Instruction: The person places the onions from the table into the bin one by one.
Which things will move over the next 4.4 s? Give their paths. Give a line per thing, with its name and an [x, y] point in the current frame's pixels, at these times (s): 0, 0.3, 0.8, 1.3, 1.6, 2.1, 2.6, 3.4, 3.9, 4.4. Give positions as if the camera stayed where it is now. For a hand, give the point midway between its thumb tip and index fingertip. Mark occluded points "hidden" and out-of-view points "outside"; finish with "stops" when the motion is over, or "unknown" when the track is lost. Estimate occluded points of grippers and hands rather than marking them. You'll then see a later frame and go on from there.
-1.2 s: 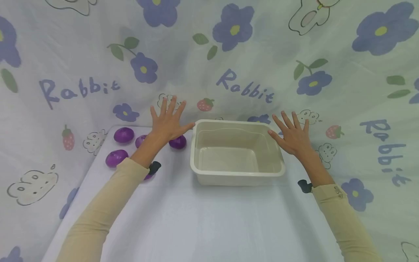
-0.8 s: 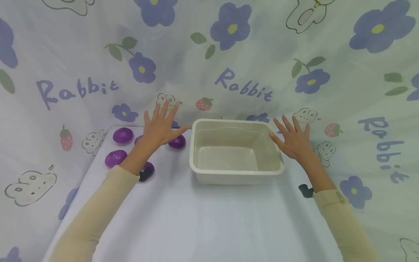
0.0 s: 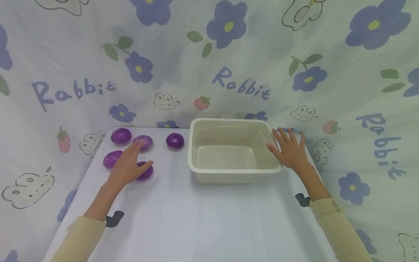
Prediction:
purple onion: [143, 171] [143, 171] [143, 171] [142, 171] [142, 170] [150, 158] [160, 142] [194, 120] [219, 116] [239, 122]
left hand: [139, 153] [130, 162] [131, 168] [133, 171] [134, 169] [141, 159] [150, 144] [185, 119] [210, 115] [232, 120]

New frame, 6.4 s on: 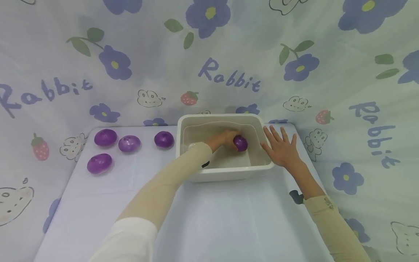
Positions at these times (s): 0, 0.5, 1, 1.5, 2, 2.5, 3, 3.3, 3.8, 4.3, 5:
left hand: [233, 142] [234, 144] [235, 144] [235, 139] [238, 127] [210, 117] [161, 120] [131, 130] [103, 143] [87, 153] [87, 161]

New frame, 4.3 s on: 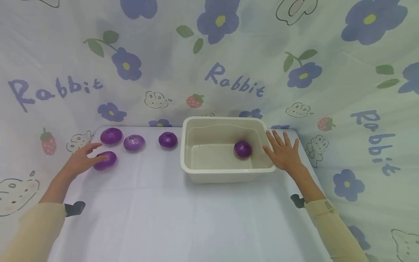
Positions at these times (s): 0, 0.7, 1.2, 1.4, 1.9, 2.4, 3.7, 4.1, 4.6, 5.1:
purple onion: [105, 161] [104, 160] [105, 159] [106, 156] [118, 136] [145, 123] [229, 112] [241, 119] [247, 138] [247, 152]
left hand: [95, 150] [94, 158] [93, 157] [94, 156] [109, 136] [135, 123] [222, 112] [234, 120] [241, 137] [238, 152]

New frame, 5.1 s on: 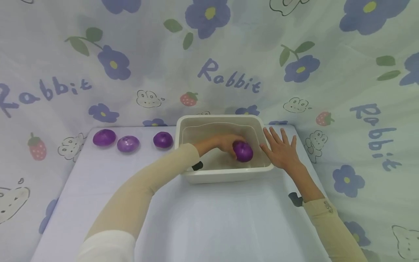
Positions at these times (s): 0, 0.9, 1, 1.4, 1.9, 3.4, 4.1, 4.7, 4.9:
purple onion: [243, 151] [242, 160] stops
left hand: [234, 151] [234, 160] [233, 160] [233, 161] [234, 162] [237, 143] [191, 103] [118, 116] [106, 121]

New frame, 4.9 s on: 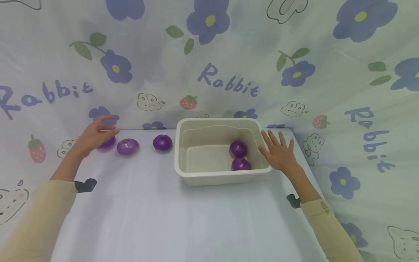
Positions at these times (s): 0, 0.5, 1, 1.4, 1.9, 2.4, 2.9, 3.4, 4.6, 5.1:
purple onion: [105, 141] [105, 141] [105, 141] [105, 141] [105, 139] [105, 138] [108, 123] [124, 113] [187, 103] [213, 111]
left hand: [107, 123] [94, 128] [92, 132] [93, 135] [94, 138] [93, 137] [98, 122] [114, 111] [178, 102] [205, 109]

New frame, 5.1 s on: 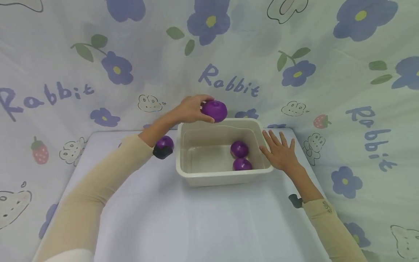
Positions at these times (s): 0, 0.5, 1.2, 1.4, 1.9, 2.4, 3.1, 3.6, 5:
purple onion: [214, 111] [229, 120] [230, 133] [230, 137] [226, 144] [223, 147] [223, 149] stops
left hand: [206, 110] [222, 119] [223, 132] [222, 137] [218, 144] [215, 147] [215, 149] [216, 148] [150, 120]

